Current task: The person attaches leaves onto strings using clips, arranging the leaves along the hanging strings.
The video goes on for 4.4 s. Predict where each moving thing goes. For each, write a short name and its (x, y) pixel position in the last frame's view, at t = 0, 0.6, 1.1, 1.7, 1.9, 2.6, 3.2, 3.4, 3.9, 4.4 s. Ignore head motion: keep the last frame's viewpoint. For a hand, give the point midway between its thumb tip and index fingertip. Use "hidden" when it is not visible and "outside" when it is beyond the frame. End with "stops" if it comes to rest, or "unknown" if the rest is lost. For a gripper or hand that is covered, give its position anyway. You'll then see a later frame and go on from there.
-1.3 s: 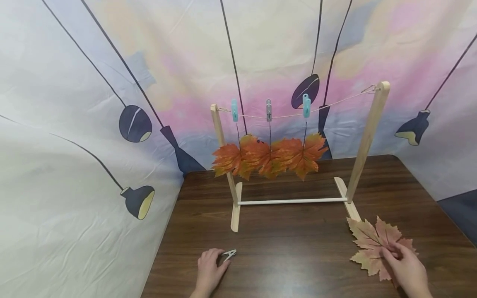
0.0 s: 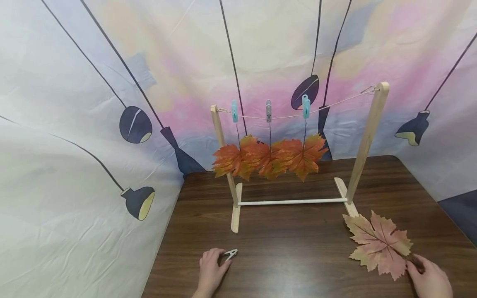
orange maple leaf: (380, 243) (380, 244) (383, 234) (378, 227) (380, 228) (381, 228) (381, 226) (378, 226) (377, 221) (384, 223)
white clothespin: (230, 253) (231, 251) (232, 251) (232, 249) (232, 249) (232, 237) (232, 228) (229, 226) (227, 218) (230, 210)
left hand: (222, 258) (224, 255) (225, 255) (224, 254) (224, 253) (224, 242) (222, 232) (221, 228) (219, 219) (223, 211)
right hand: (407, 261) (411, 266) (405, 265) (395, 257) (400, 261) (404, 267) (409, 260) (406, 259) (411, 248) (413, 226)

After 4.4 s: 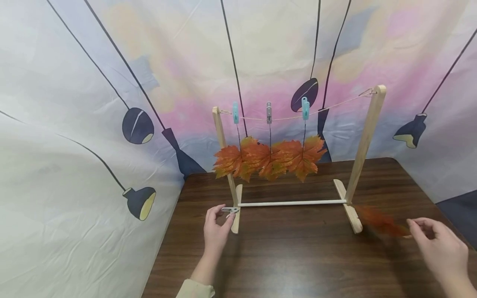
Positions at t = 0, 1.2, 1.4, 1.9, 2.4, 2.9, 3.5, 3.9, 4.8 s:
orange maple leaf: (382, 223) (370, 194) (369, 193) (360, 189) (353, 188) (345, 185) (341, 182) (340, 180) (340, 175)
white clothespin: (230, 210) (240, 188) (241, 185) (243, 179) (242, 175) (247, 161) (251, 147) (250, 140) (263, 118)
left hand: (223, 211) (232, 187) (233, 184) (235, 177) (236, 173) (240, 158) (243, 144) (243, 137) (258, 112)
right hand: (411, 226) (401, 182) (397, 180) (385, 175) (377, 170) (367, 163) (360, 157) (359, 152) (354, 143)

